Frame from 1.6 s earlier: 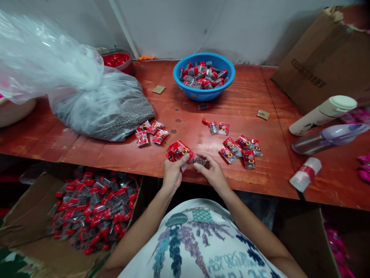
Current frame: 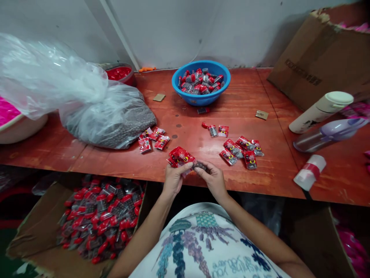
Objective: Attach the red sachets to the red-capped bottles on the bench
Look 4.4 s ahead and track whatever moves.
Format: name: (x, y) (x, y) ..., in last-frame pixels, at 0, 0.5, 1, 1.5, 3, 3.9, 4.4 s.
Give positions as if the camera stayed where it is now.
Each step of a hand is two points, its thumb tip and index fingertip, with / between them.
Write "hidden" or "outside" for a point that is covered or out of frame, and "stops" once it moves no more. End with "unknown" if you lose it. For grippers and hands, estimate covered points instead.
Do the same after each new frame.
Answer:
bunch of red sachets: (180, 158) (178, 158) (181, 159) (187, 159) (189, 159) (176, 161) (186, 162)
red-capped bottle: (200, 165) (198, 164) (199, 165) (200, 164) (227, 157) stops
red-capped bottle: (212, 130) (212, 130) (212, 130) (212, 130) (212, 130) (202, 130) (200, 145)
left hand: (192, 164)/(188, 159) (189, 161)/(185, 157) (194, 164)/(186, 151) (200, 167)/(195, 162) (197, 159)/(196, 155) (182, 158)/(181, 157) (190, 159)/(191, 156)
right hand: (197, 169)/(196, 161) (200, 169)/(198, 159) (200, 170)/(198, 161) (200, 170)/(200, 160) (206, 163)/(206, 153) (204, 135)/(201, 125) (200, 152)/(205, 137)

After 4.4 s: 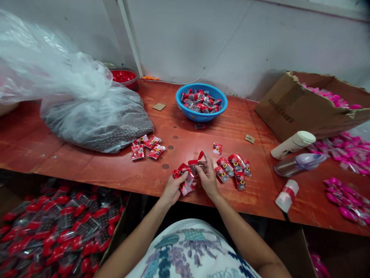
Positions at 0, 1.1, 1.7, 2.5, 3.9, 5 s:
red-capped bottle: (199, 161) (195, 174) (200, 181) (199, 186) (199, 181) (200, 181)
left hand: (189, 173)/(189, 170) (189, 176)/(189, 174) (183, 174)/(183, 172) (195, 181)/(193, 180) (187, 170)/(187, 171) (196, 175)/(192, 172)
right hand: (198, 167)/(204, 152) (191, 192)/(193, 164) (194, 190)/(198, 170) (193, 197)/(197, 178) (197, 187)/(198, 173) (198, 187)/(199, 176)

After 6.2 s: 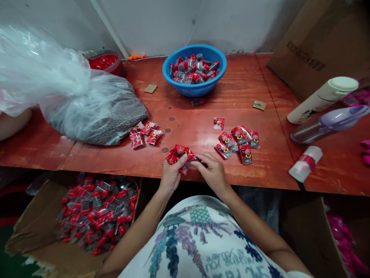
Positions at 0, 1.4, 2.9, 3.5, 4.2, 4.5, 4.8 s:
bunch of red sachets: (179, 155) (183, 152) (189, 158) (171, 153) (164, 152) (168, 152) (170, 152)
red-capped bottle: (195, 160) (197, 160) (232, 143) hidden hidden hidden hidden
red-capped bottle: (197, 102) (197, 102) (197, 102) (197, 102) (186, 139) (187, 149) (189, 150)
left hand: (188, 156)/(186, 153) (195, 158)/(189, 155) (194, 155)/(192, 147) (176, 146)/(173, 146) (162, 142)/(159, 143) (169, 142)/(167, 144) (172, 143)/(169, 143)
right hand: (194, 163)/(191, 158) (194, 166)/(194, 155) (230, 148)/(236, 139) (188, 134)/(183, 130) (182, 144)/(181, 132) (181, 155)/(181, 142) (185, 157)/(184, 144)

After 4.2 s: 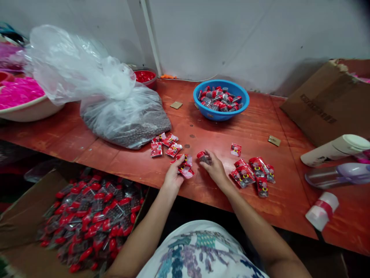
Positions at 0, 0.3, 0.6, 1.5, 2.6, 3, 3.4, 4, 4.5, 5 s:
bunch of red sachets: (185, 166) (191, 167) (194, 168) (200, 165) (212, 176) (226, 175) (248, 193) (264, 241) (260, 219) (201, 171)
red-capped bottle: (204, 158) (207, 168) (210, 170) (216, 173) (220, 175) hidden hidden hidden hidden hidden
pile of bottles with sachets: (253, 174) (253, 174) (253, 174) (253, 174) (253, 174) (250, 168) (259, 187) (266, 245) hidden hidden
left hand: (185, 156)/(182, 156) (193, 158)/(191, 159) (197, 159)/(194, 159) (213, 172)/(205, 161) (221, 177)/(217, 171) (237, 179)/(224, 157) (261, 203)/(254, 173) (262, 247)/(272, 229) (283, 236)/(269, 206) (205, 169)/(201, 162)
right hand: (202, 162)/(203, 150) (206, 173)/(207, 161) (209, 176)/(211, 163) (213, 178)/(217, 169) (221, 183)/(222, 179) (254, 174)/(264, 158) (260, 193)/(265, 173) (273, 253)/(281, 242) (265, 246)/(265, 227) (204, 173)/(203, 162)

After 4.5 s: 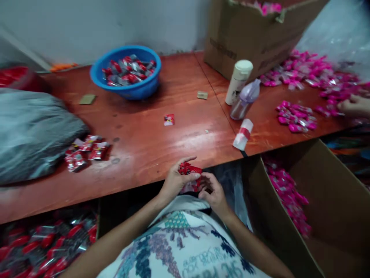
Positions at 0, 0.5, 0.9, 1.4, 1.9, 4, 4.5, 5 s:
bunch of red sachets: (189, 175) (113, 164) (107, 162) (99, 124) (105, 109) hidden hidden hidden
blue plastic basin: (127, 73) (127, 73) (121, 77) (126, 78) (124, 77) (126, 71) (121, 66) (133, 62)
heap of red-capped bottles: (128, 71) (128, 71) (123, 78) (129, 83) (131, 91) (136, 108) (134, 111) (133, 113)
left hand: (199, 178)/(194, 160) (110, 161)/(113, 155) (107, 155)/(108, 154) (93, 114)/(96, 114) (109, 102)/(110, 106) unknown
right hand: (198, 193)/(199, 177) (117, 165)/(115, 154) (136, 78)/(142, 81) (147, 100)/(148, 96) (150, 96)/(152, 87) (156, 86)/(160, 82) (158, 86)/(162, 79) (162, 84)/(167, 76)

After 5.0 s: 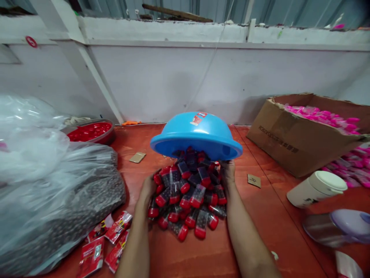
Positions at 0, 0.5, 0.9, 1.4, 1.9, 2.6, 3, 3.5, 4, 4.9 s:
bunch of red sachets: hidden (149, 179) (138, 202) (151, 248) outside outside outside outside outside outside
blue plastic basin: (196, 137) (218, 131) (237, 133) (237, 142) stops
red-capped bottle: hidden hidden hidden hidden (213, 239) (206, 239) outside outside outside outside
left hand: (162, 177)/(162, 171) (153, 179)/(153, 174) (144, 182)/(144, 180) unknown
right hand: (219, 160)/(224, 152) (227, 159)/(232, 155) (236, 156)/(242, 156) (205, 226)/(204, 216) outside/(182, 274) (211, 239)/(201, 230) outside outside/(204, 276) outside outside

